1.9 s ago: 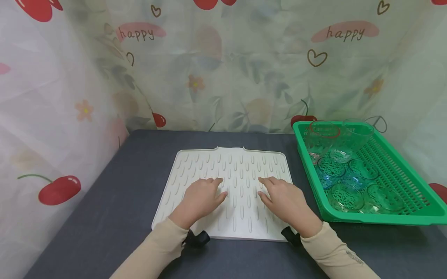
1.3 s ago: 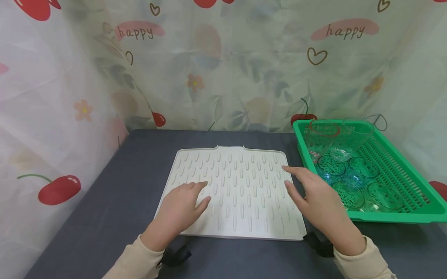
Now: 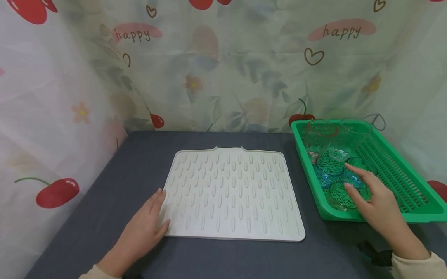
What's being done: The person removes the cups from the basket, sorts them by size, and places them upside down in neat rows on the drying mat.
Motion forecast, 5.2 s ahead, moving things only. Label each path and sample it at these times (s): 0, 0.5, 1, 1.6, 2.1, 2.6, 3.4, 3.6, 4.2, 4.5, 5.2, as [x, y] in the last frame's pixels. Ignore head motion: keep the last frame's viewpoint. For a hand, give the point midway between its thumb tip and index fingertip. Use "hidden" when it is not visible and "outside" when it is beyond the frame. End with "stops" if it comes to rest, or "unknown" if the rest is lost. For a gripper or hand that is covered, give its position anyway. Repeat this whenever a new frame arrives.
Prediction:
pale green glass cup: [340, 198] [340, 198] [340, 198] [340, 198] [342, 195] [341, 192] [347, 171] [339, 169] [301, 179] [281, 187] [259, 208]
left hand: [169, 202] [175, 212] [176, 216] unknown
right hand: [340, 172] [331, 179] [328, 183] [328, 188] [330, 191] [331, 187] [346, 162] [341, 160] [298, 174] [279, 182] [257, 206]

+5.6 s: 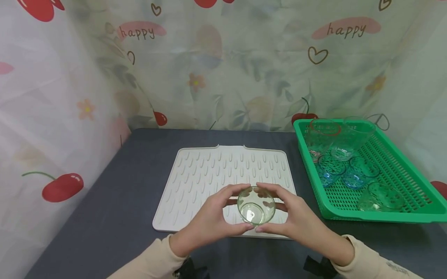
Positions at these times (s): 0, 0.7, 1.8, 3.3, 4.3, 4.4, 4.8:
pale green glass cup: [256, 206] [249, 198] [255, 198] [227, 157] [201, 154] stops
left hand: [251, 203] [243, 194] [222, 189] [189, 214] stops
right hand: [255, 204] [253, 202] [266, 191] [225, 148] [198, 146] [197, 147] [196, 149]

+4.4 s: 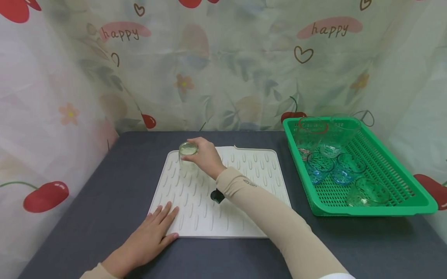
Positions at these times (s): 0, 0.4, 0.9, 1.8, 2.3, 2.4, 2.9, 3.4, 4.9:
right hand: [186, 149] [186, 152] [186, 150] [186, 151] [191, 147] [193, 145] [198, 142] [232, 147] [374, 155]

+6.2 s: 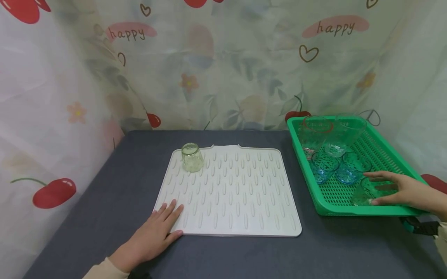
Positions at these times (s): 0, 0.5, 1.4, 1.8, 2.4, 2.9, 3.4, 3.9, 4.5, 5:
pale green glass cup: [372, 192] [372, 191] [369, 182] [358, 177] [310, 179] [268, 191] [257, 200] [253, 201] [247, 196] [244, 193]
right hand: [360, 185] [360, 183] [364, 172] [356, 171] [307, 176] [264, 189] [250, 196] [247, 197] [251, 191] [248, 195]

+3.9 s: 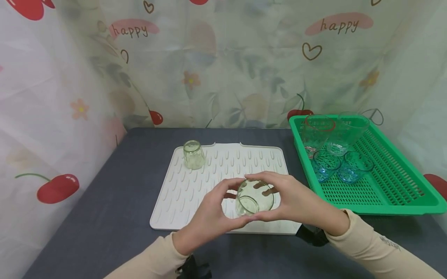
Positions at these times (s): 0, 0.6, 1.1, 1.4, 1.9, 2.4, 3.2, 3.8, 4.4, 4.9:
pale green glass cup: [254, 198] [249, 194] [246, 190] [244, 191] [242, 192] [248, 191] [249, 178] [236, 162] [228, 159] [223, 157]
left hand: [249, 196] [242, 192] [238, 190] [238, 190] [236, 189] [233, 188] [207, 194] [185, 205] [184, 212] [184, 212]
right hand: [248, 195] [252, 189] [249, 192] [246, 196] [248, 196] [257, 188] [257, 167] [238, 154] [227, 151] [221, 147]

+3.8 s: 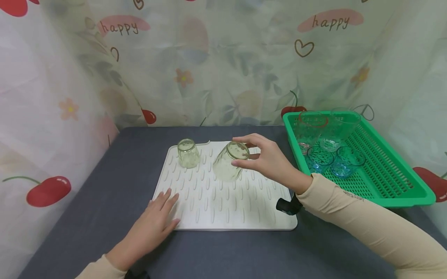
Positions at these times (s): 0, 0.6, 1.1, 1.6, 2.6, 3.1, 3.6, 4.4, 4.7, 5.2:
pale green glass cup: [230, 160] [222, 157] [218, 155] [214, 155] stops
right hand: [233, 152] [222, 150] [216, 146] [211, 146] [211, 147] [210, 147] [210, 148] [210, 147] [210, 146] [214, 140]

